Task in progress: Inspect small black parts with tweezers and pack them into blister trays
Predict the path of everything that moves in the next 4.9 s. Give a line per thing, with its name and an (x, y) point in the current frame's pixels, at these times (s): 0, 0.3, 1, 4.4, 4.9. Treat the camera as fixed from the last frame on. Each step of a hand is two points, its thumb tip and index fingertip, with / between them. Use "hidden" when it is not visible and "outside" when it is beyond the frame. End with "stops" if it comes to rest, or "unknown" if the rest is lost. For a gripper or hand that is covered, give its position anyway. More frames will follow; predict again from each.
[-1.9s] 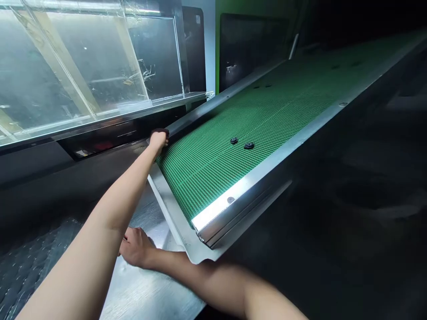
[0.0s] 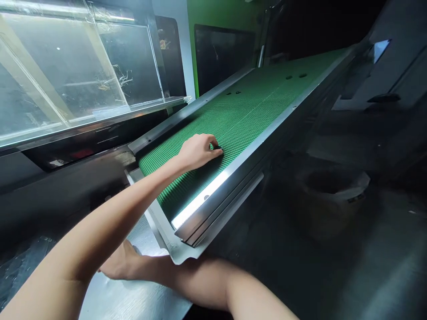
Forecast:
small black plastic part: (218, 148) (218, 150) (207, 148) hidden hidden
left hand: (221, 151)/(217, 150) (222, 153)/(216, 150) (205, 153)/(201, 151) outside unknown

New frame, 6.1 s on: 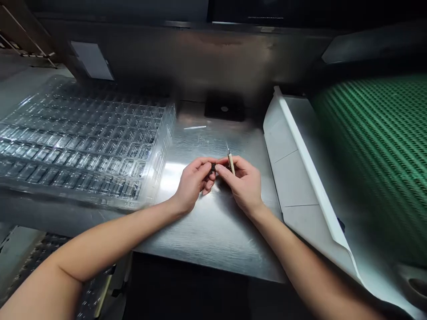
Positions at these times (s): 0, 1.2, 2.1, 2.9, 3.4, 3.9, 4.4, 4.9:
small black plastic part: (213, 167) (212, 158) (214, 162) (210, 164) stops
slim metal tweezer tool: (230, 159) (237, 152) (225, 167) (227, 172) (228, 176) (230, 177) (229, 177) (226, 176)
left hand: (217, 161)/(218, 163) (215, 154)/(218, 161) (214, 156)/(213, 164) (206, 157)/(212, 165) stops
right hand: (216, 165)/(217, 165) (239, 153)/(223, 151) (222, 167)/(213, 160) (219, 171)/(214, 153) (218, 173)/(212, 155) stops

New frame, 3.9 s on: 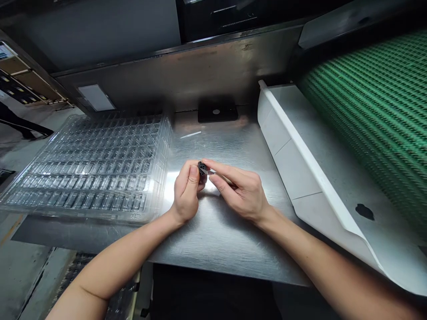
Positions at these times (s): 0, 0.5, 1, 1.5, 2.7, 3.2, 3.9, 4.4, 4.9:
small black plastic part: (202, 171) (203, 171) (201, 170) (201, 171) hidden hidden (228, 185) hidden hidden
slim metal tweezer tool: (223, 179) (222, 178) (219, 178) (218, 178) hidden hidden (236, 162) (224, 162) (224, 161)

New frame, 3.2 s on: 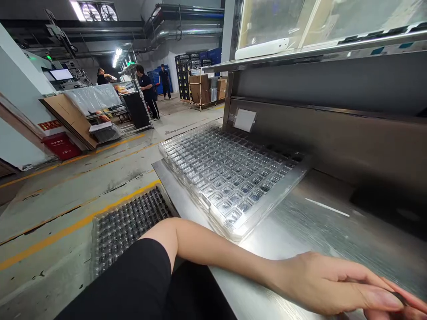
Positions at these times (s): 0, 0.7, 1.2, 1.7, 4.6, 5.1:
slim metal tweezer tool: hidden outside (415, 303) (413, 300) hidden hidden

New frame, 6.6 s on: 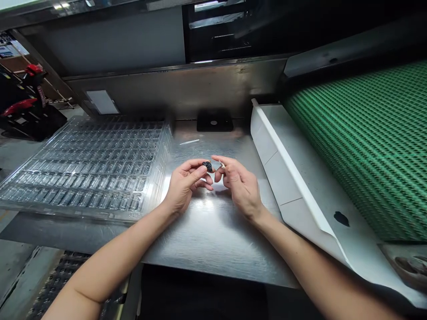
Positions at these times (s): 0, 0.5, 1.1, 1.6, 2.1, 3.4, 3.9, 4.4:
small black plastic part: (207, 166) (205, 164) (201, 164) (201, 165) (201, 165) hidden hidden (221, 175)
slim metal tweezer tool: (223, 167) (221, 174) (218, 173) (217, 173) (216, 173) hidden hidden hidden
left hand: (209, 166)/(209, 163) (203, 162)/(204, 162) (201, 162)/(202, 162) (201, 162)/(202, 162) (201, 162)/(202, 162) (221, 162)/(221, 172) (228, 168)/(222, 175) (226, 178)/(231, 168)
right hand: (227, 165)/(213, 157) (216, 173)/(208, 157) stops

